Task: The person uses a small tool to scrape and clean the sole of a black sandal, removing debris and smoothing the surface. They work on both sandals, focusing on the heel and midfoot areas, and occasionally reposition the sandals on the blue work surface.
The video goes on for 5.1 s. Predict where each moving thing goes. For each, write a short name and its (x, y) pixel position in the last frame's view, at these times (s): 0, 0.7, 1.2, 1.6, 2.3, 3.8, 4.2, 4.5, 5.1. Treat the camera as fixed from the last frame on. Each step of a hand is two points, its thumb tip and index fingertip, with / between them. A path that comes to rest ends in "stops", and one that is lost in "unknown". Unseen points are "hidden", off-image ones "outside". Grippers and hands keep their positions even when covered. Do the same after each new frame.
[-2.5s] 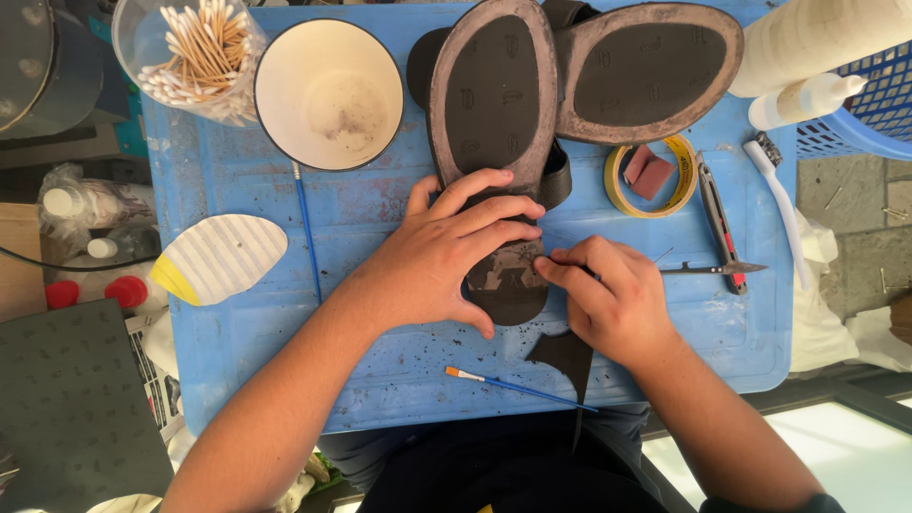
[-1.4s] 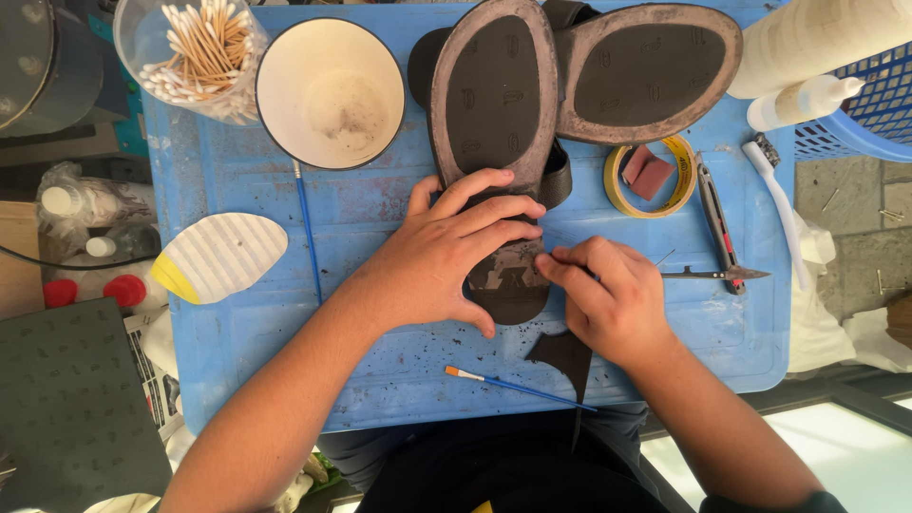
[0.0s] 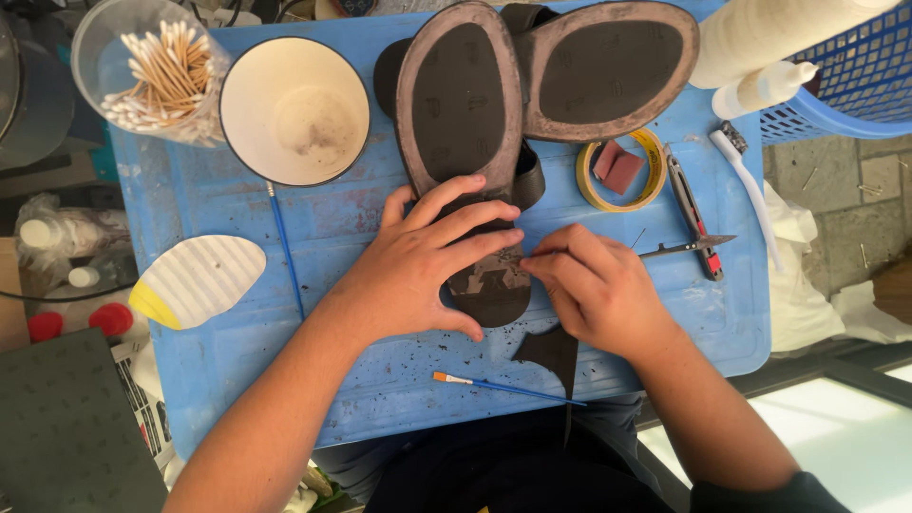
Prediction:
thin metal scraping tool with pointed blade: (647, 255) (680, 245) (663, 226) (665, 244) stops
left hand: (470, 350)/(517, 244) (498, 310)/(471, 291) (500, 253)/(485, 240) (488, 335)/(494, 245) (476, 343)/(493, 249) stops
right hand: (545, 278)/(530, 265) (550, 262)/(546, 245) (535, 263)/(531, 241) (534, 272)/(546, 259) (530, 260)/(545, 255) (529, 264)/(538, 250) (536, 267)/(539, 252) (531, 272)/(533, 254) (532, 261)/(531, 247)

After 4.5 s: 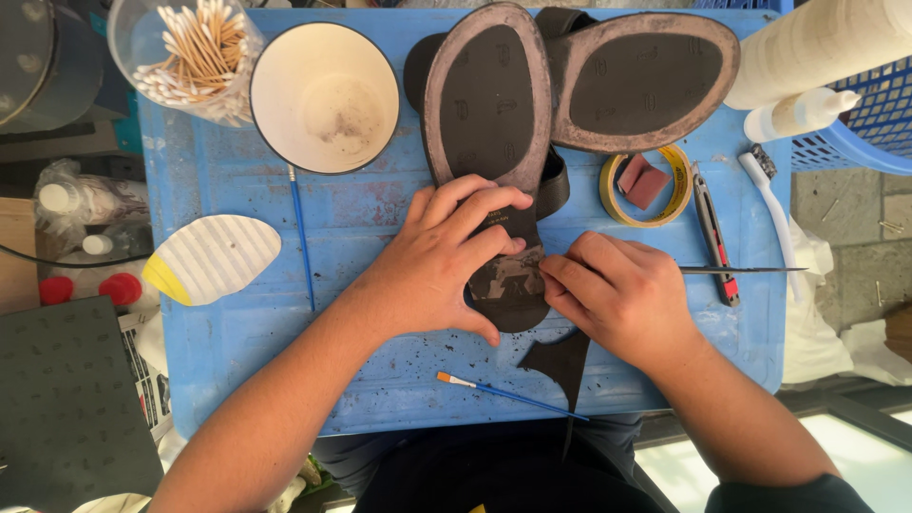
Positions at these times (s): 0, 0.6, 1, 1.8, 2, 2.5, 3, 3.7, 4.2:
thin metal scraping tool with pointed blade: (687, 269) (687, 267) (684, 270) (691, 265) (690, 266) (688, 271) (700, 266) (695, 243) (694, 242)
left hand: (489, 346)/(512, 254) (488, 348)/(510, 256) (486, 347)/(510, 255) (486, 352)/(511, 257) (488, 348)/(512, 255) (485, 351)/(510, 258) (506, 334)/(511, 256) (509, 282)/(513, 253) (500, 263)/(518, 251)
right hand: (546, 281)/(549, 263) (547, 269)/(548, 255) (545, 281)/(546, 268) (549, 273)/(555, 262) (550, 275)/(554, 262) (548, 274)/(551, 263) (556, 268)/(563, 257) (568, 291)/(569, 283) (570, 292)/(571, 284)

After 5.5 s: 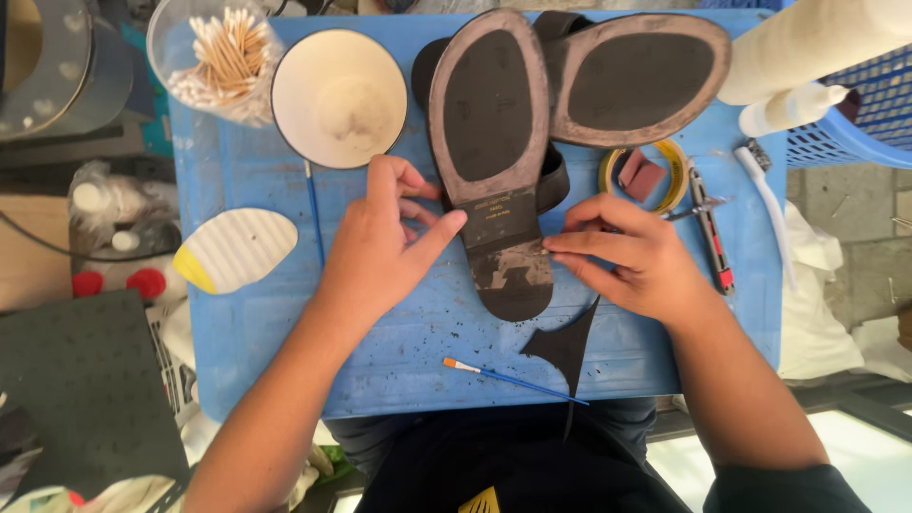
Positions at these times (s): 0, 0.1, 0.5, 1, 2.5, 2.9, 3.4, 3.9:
thin metal scraping tool with pointed blade: (667, 218) (659, 217) (639, 242) (641, 259) (647, 255) (648, 254) (693, 270) (711, 266)
left hand: (469, 224)/(423, 181) (472, 217)/(416, 181) (489, 230)/(441, 185) (496, 235)/(454, 189) (501, 234)/(455, 193) (501, 234)/(456, 193) (450, 241)/(463, 194) (499, 197)/(567, 202)
right hand: (561, 261)/(551, 243) (550, 268)/(539, 249) (526, 274)/(519, 259) (526, 264)/(525, 251) (536, 262)/(528, 255) (539, 259)/(530, 252) (582, 261)/(588, 250) (643, 251)/(652, 246)

